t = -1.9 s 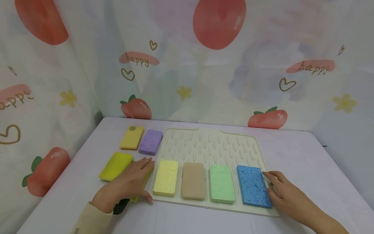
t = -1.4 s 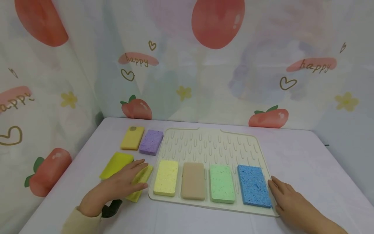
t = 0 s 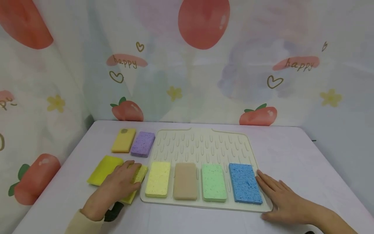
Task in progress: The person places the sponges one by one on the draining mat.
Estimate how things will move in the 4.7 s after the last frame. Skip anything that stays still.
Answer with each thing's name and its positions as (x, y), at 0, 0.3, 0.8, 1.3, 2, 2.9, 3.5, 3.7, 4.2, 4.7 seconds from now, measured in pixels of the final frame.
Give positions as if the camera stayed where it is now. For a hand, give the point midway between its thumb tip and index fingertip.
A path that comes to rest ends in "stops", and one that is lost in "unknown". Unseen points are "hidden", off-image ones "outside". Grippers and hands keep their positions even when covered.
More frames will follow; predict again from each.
yellow speckled cellulose sponge: (132, 183) (133, 178) (147, 165) (163, 155) (186, 142) (210, 145) (223, 147) (227, 147) (233, 145) (233, 145)
left hand: (148, 174) (148, 167) (163, 155) (178, 153) (199, 146) (223, 148) (234, 148) (238, 148) (244, 147) (248, 151)

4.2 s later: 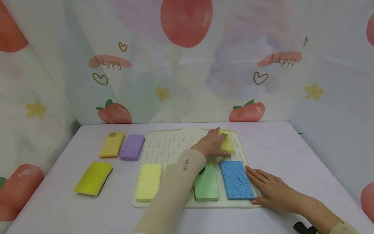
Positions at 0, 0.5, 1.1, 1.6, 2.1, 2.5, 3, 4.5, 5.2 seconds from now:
left hand: (234, 144) (238, 147) (239, 150) (237, 143) (218, 136) (202, 137) (168, 147) (118, 175) (115, 176)

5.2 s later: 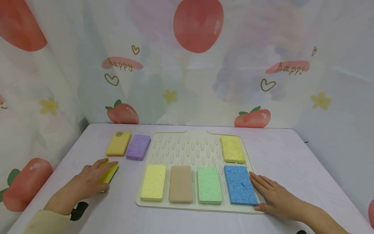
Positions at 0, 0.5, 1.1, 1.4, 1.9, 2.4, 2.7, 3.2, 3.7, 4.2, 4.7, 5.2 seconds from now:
bright yellow sponge with dark scouring back: (102, 175) (104, 174) (112, 165) (117, 161) (124, 154) (134, 150) (141, 149) (153, 146) (163, 145) (174, 147) (184, 146) (196, 146)
left hand: (121, 174) (120, 172) (127, 168) (132, 166) (137, 161) (148, 156) (154, 155) (166, 152) (176, 151) (187, 152) (197, 151) (210, 149)

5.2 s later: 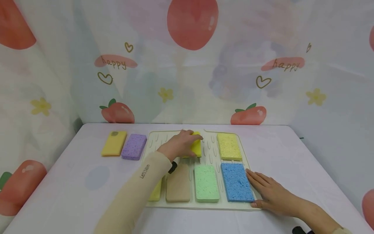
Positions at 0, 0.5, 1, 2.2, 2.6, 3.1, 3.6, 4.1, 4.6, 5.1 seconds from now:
bright yellow sponge with dark scouring back: (192, 144) (199, 145) (206, 145) stops
left hand: (206, 148) (213, 147) (219, 147) (205, 137) (178, 131) (153, 135) (147, 142) (146, 147) stops

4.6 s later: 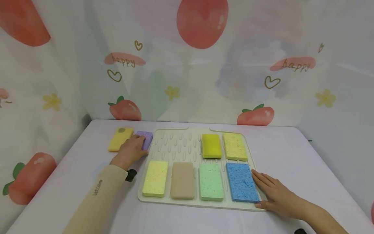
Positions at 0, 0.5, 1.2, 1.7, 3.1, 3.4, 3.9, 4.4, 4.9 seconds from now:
purple sponge: (142, 142) (142, 143) (142, 142) (147, 139) (179, 141) (182, 142) stops
left hand: (153, 145) (153, 145) (153, 143) (159, 138) (189, 145) (193, 147) (194, 149) (193, 147) (182, 136)

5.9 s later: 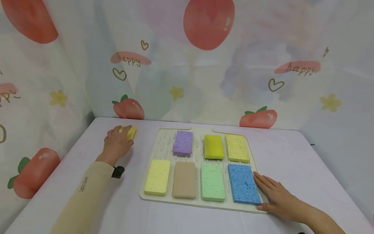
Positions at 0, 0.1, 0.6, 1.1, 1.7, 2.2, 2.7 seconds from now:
golden yellow sponge with a gray spot: (125, 137) (125, 137) (124, 138) (125, 137) (134, 135) (147, 136) (159, 139)
left hand: (138, 133) (137, 134) (137, 140) (136, 139) (144, 137) (158, 138) (169, 140)

